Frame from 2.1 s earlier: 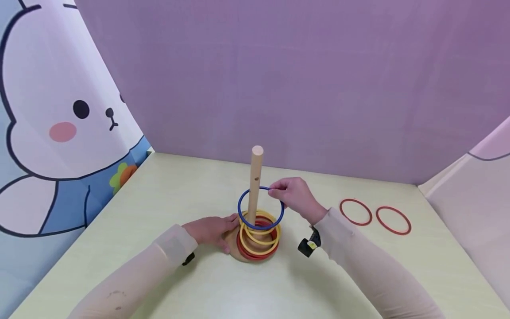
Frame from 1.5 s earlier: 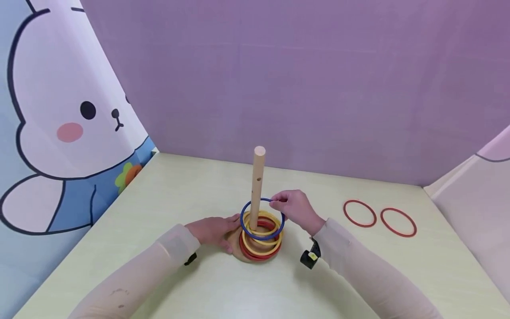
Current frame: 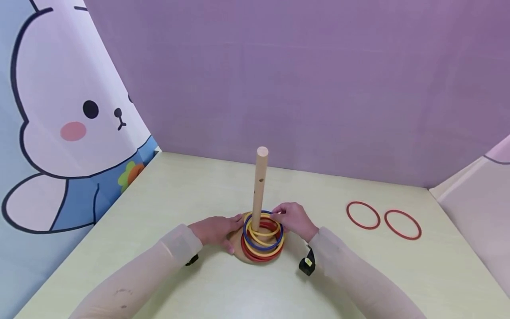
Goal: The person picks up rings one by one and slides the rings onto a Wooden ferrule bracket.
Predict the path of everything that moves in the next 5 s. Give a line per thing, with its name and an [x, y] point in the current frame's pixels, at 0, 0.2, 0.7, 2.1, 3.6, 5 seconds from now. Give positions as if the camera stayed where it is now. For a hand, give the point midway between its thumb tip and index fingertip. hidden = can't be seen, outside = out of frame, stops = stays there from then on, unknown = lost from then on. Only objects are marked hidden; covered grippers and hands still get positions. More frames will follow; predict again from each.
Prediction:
red plastic ring: [363, 215] [363, 215] [363, 215] [362, 211] [342, 233] [339, 240]
right hand: [269, 217] [269, 219] [280, 217] [361, 220] [355, 251] [345, 231]

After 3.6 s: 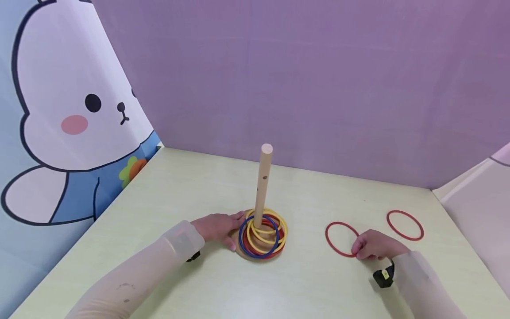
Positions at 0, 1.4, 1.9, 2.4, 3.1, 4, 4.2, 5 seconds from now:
right hand: [355, 258] [346, 237] [344, 239] [343, 240] [345, 240] stops

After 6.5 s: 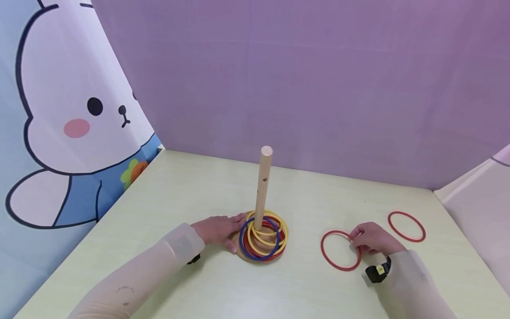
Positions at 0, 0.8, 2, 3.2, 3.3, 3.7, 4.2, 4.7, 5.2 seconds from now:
red plastic ring: [340, 250] [330, 249] [323, 234] [320, 196] [320, 193] [316, 179] [310, 171] [299, 159] [296, 150]
right hand: [349, 244] [338, 238] [336, 225] [338, 190] [338, 187] [333, 172] [328, 162] [319, 150] [315, 142]

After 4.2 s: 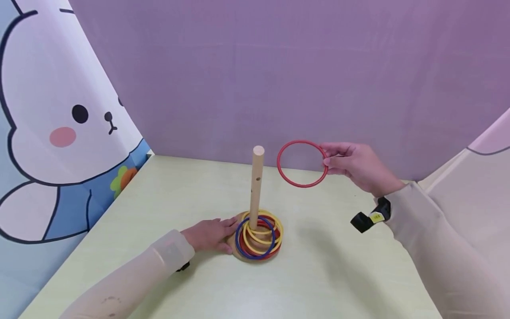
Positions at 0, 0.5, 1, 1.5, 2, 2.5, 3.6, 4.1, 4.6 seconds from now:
red plastic ring: [303, 164] [292, 153] [288, 145] [278, 146] [266, 151] [260, 159] [257, 176] [256, 187] [256, 203]
right hand: [318, 154] [310, 143] [306, 136] [298, 137] [286, 143] [280, 149] [275, 167] [273, 179] [273, 196]

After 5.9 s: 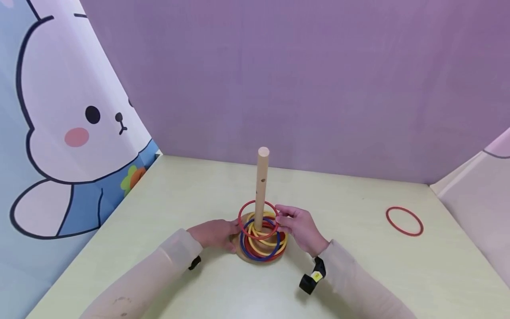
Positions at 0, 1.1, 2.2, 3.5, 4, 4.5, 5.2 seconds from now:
red plastic ring: [259, 220] [265, 227] [264, 232] stops
red plastic ring: [405, 222] [405, 222] [405, 222] [404, 225] [396, 234] [389, 240] [388, 239]
right hand: [275, 213] [280, 222] [355, 224] [396, 235] [388, 245] [391, 233] [399, 237]

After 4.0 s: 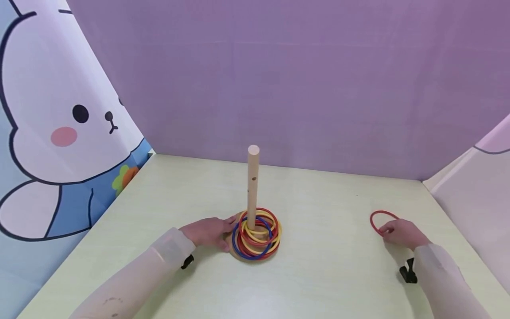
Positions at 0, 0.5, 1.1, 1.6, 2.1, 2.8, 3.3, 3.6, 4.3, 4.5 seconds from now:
red plastic ring: [387, 224] [381, 230] [381, 230] [381, 230] [380, 230] [376, 231] [371, 232] [369, 232] [348, 221] [341, 214]
right hand: [381, 237] [384, 225] [392, 229] [398, 231] [395, 234] [391, 235] [385, 232] [381, 231] [359, 217] [352, 209]

